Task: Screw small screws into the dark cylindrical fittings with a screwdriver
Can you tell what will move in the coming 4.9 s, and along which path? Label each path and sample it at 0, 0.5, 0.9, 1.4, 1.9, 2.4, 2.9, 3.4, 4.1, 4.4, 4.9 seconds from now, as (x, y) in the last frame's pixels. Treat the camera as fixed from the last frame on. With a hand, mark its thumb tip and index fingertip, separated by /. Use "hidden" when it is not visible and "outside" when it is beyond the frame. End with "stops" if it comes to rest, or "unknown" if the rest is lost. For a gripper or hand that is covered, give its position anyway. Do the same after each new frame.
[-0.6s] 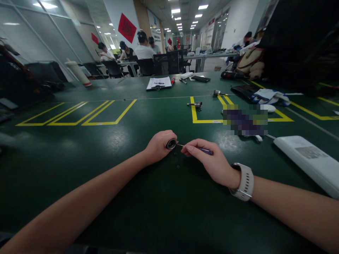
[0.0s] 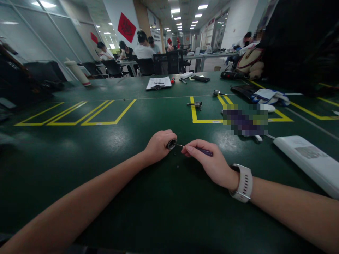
dark cylindrical fitting with silver rim: (171, 145) (170, 144) (170, 145) (171, 144) (170, 144) (170, 145) (163, 131) (157, 126) (153, 125) (150, 127) (162, 134)
purple-handled screwdriver: (199, 150) (200, 147) (197, 147) (199, 149) (199, 146) (194, 147) (194, 149) (194, 196) (188, 180) (191, 176) (213, 159)
left hand: (173, 143)/(174, 145) (174, 143)/(173, 145) (173, 143)/(173, 146) (173, 144)/(174, 146) (173, 143)/(173, 146) (172, 144)/(174, 148) (170, 134)/(165, 131) (165, 128)/(160, 123) (163, 126)/(161, 121) (160, 131)/(160, 124) (167, 139)/(167, 129)
right hand: (188, 147)/(183, 152) (192, 143)/(187, 147) (190, 144)/(185, 147) (188, 148)/(183, 151) (191, 143)/(187, 146) (191, 143)/(187, 147) (186, 150)/(180, 148) (194, 200)/(178, 206) (189, 186)/(176, 186) (188, 184)/(179, 175) (206, 153)/(202, 166)

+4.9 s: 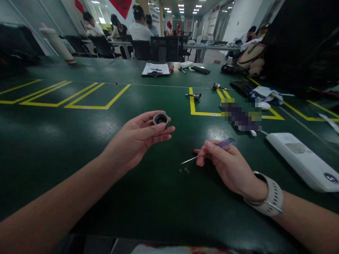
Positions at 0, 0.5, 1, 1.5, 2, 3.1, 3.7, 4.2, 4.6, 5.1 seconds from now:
dark cylindrical fitting with silver rim: (160, 120) (165, 128) (172, 139) (178, 147) (176, 151) (177, 139) (182, 150) (177, 152) (174, 141) (175, 140)
purple-handled screwdriver: (213, 148) (214, 152) (227, 179) (210, 182) (208, 188) (207, 184) (214, 187) (210, 191) (221, 156) (211, 164)
tiny metal ring fastener: (185, 169) (185, 169) (185, 169) (185, 169) (185, 169) (184, 159) hidden hidden hidden hidden
tiny metal ring fastener: (188, 171) (189, 171) (184, 159) (177, 149) hidden hidden hidden hidden hidden hidden
left hand: (166, 125)/(166, 115) (172, 136)/(170, 122) (177, 143)/(177, 130) (182, 150)/(184, 139) (182, 150)/(184, 143) (183, 144)/(179, 133) (186, 155)/(189, 143) (184, 152)/(188, 142) (180, 147)/(176, 134) (181, 146)/(175, 132)
right hand: (206, 141)/(201, 155) (200, 150)/(202, 167) (209, 176)/(202, 181) (195, 181)/(191, 178) (192, 182)/(188, 183) (196, 181)/(194, 185) (198, 178)/(194, 179) (194, 182)/(191, 183) (210, 153)/(206, 166) (196, 160)/(197, 175)

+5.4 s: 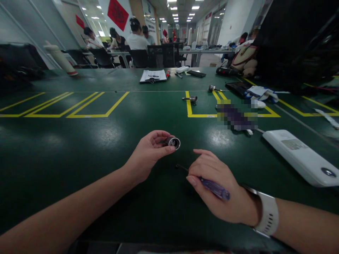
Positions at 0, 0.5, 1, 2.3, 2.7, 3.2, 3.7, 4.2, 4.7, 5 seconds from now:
dark cylindrical fitting with silver rim: (174, 143) (174, 145) (173, 144) (174, 153) (174, 153) (173, 153) (172, 152) (162, 125) (161, 124) (163, 129)
purple-handled screwdriver: (204, 183) (209, 163) (209, 170) (203, 186) (202, 185) (198, 183) (196, 188) (195, 142) (189, 129) (189, 134)
tiny metal ring fastener: (176, 167) (177, 167) (185, 172) hidden hidden hidden hidden hidden hidden hidden
left hand: (178, 149)/(171, 136) (177, 148)/(175, 139) (177, 147)/(175, 135) (178, 152)/(179, 145) (178, 151)/(178, 144) (178, 151)/(177, 145) (175, 151)/(175, 145) (167, 133)/(167, 119) (169, 127)/(164, 125) (171, 129)/(166, 130)
right hand: (192, 181)/(190, 186) (196, 159)/(195, 174) (194, 168)/(200, 182) (188, 179)/(185, 179) (187, 180)/(183, 179) (187, 177)/(182, 178) (185, 179)/(179, 179) (182, 142)/(179, 145) (181, 126)/(182, 128) (177, 133)/(178, 135)

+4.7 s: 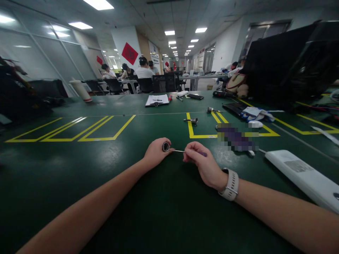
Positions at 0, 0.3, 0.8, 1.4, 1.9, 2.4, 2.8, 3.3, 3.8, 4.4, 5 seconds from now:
dark cylindrical fitting with silver rim: (166, 147) (168, 152) (167, 151) (167, 152) (172, 153) (168, 153) stops
purple-handled screwdriver: (193, 153) (193, 159) (188, 153) (186, 154) (192, 156) (183, 154) (185, 154) (184, 153) (183, 153) (187, 153) (192, 155)
left hand: (174, 149)/(169, 148) (175, 152)/(171, 153) (175, 151)/(170, 153) (175, 152)/(171, 153) (173, 152)/(173, 154) (174, 154)/(171, 155) (174, 153)/(172, 155) (175, 153)/(172, 154) (175, 155)/(172, 155) (175, 154)/(172, 155) (174, 151)/(171, 152)
right hand: (185, 151)/(186, 152) (182, 158)/(182, 159) (187, 152)/(186, 154) (187, 151)/(185, 154) (183, 156)/(177, 157) (187, 152)/(179, 152) (185, 154)/(178, 154) (187, 151)/(180, 152) (186, 151)/(180, 153) (189, 150)/(183, 153) (185, 154)/(176, 153)

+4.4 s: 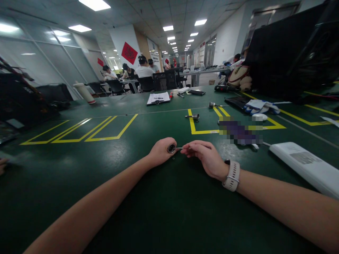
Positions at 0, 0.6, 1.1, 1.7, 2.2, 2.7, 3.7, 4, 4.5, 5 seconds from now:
right hand: (190, 145)/(184, 148) (185, 148)/(177, 148) (187, 145)/(181, 147) (188, 145)/(182, 147) (187, 146)/(182, 148) (190, 145)/(184, 148) (186, 148)/(180, 149) (188, 145)/(182, 147) (188, 145)/(182, 146) (185, 149)/(179, 150)

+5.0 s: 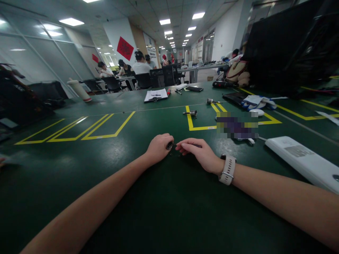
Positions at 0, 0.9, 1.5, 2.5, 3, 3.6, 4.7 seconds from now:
dark cylindrical fitting with silver rim: (169, 145) (167, 144) (168, 144) (168, 143) (156, 133) (162, 152) (184, 170)
purple-handled screwdriver: (189, 145) (183, 144) (183, 145) (195, 143) (172, 163) (224, 163) (233, 204)
tiny metal ring fastener: hidden hidden hidden hidden hidden (195, 185) (190, 173)
left hand: (170, 145)/(171, 146) (172, 143)/(171, 145) (169, 144)/(170, 146) (174, 143)/(171, 145) (166, 130)/(158, 132) (183, 150)/(177, 149) (184, 174)/(187, 160)
right hand: (181, 145)/(176, 146) (185, 141)/(179, 144) (185, 142)/(180, 145) (186, 140)/(185, 145) (168, 170)/(161, 164) (210, 161)/(205, 172) (212, 196)/(207, 203)

